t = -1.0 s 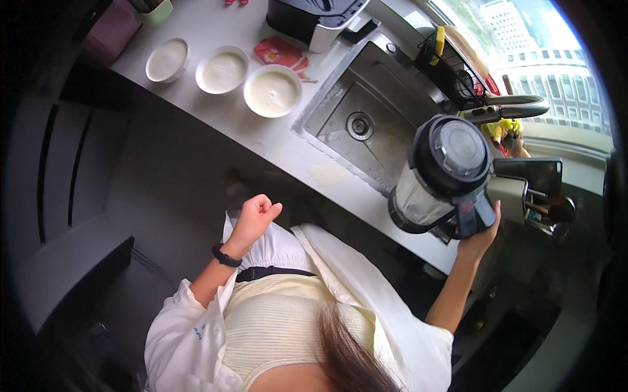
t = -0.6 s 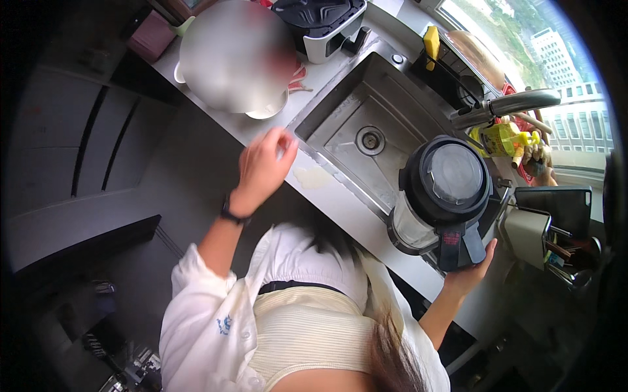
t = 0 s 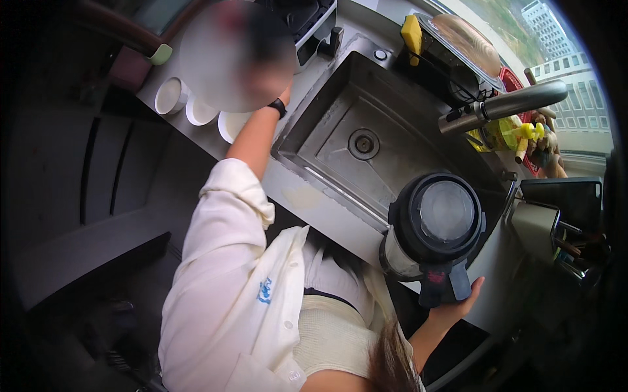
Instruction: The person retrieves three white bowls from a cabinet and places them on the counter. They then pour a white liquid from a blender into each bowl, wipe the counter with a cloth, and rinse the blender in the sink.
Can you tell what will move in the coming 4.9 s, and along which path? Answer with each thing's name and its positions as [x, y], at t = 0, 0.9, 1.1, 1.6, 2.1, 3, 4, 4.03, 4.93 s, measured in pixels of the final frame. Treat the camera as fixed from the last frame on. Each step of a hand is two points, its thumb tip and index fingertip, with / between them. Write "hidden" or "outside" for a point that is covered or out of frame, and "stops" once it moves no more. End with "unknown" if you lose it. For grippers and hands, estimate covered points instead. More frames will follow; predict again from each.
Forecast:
glass blender jug: [412, 250] [412, 244] [411, 243] [413, 246] [408, 247] [419, 237] stops
black blender lid: [441, 217] [446, 205] [445, 204] [447, 208] [442, 208] [462, 197] [466, 208] stops
red and white cloth: [243, 108] [190, 166] [210, 143] [233, 154] [291, 189] [322, 188] [270, 175] [272, 174] [341, 201]
left hand: [281, 83]/[281, 80] [194, 166]/[191, 161] [224, 151]/[220, 146] [248, 156]/[236, 137] [308, 198]/[292, 175] [352, 199]/[332, 169] [280, 176]/[279, 160] [282, 178]/[281, 160] [350, 208]/[361, 200]
right hand: [489, 282]/[463, 273] [486, 275]/[485, 258] [486, 274]/[487, 256] [486, 276]/[486, 257] [489, 275]/[475, 260] [497, 270]/[486, 258] [489, 279]/[484, 260] stops

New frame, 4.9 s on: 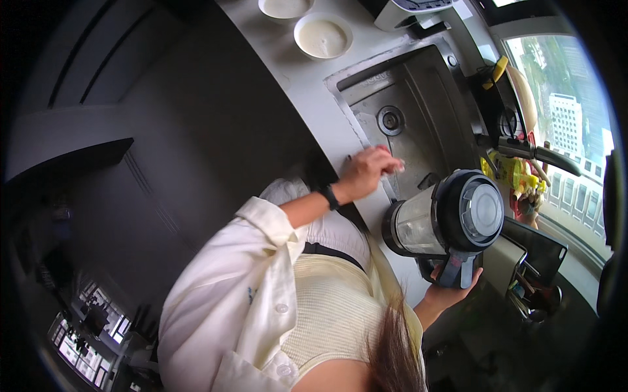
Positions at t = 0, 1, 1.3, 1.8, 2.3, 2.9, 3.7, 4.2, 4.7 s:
glass blender jug: [424, 223] [430, 223] [429, 222] [426, 225] [424, 225] [425, 222] [469, 210] [450, 168] [420, 122]
black blender lid: [472, 212] [486, 206] [484, 204] [480, 212] [473, 217] [466, 217] [473, 176] [442, 127] [443, 111]
red and white cloth: [385, 160] [306, 116] [266, 109] [304, 149] [354, 128] [389, 35] stops
left hand: [382, 170]/[397, 167] [294, 107]/[310, 100] [256, 102]/[262, 94] [295, 133]/[302, 134] [345, 103]/[353, 105] [368, 49]/[351, 40] [454, 215]/[445, 235] [417, 151]/[424, 172] [418, 137]/[426, 162]
right hand: [475, 275]/[474, 260] [492, 265]/[465, 271] [493, 264]/[465, 269] [485, 272]/[465, 263] [472, 274]/[461, 259] [459, 278]/[455, 260] [471, 234]/[450, 237] [460, 195]/[443, 201] [433, 154]/[418, 153]

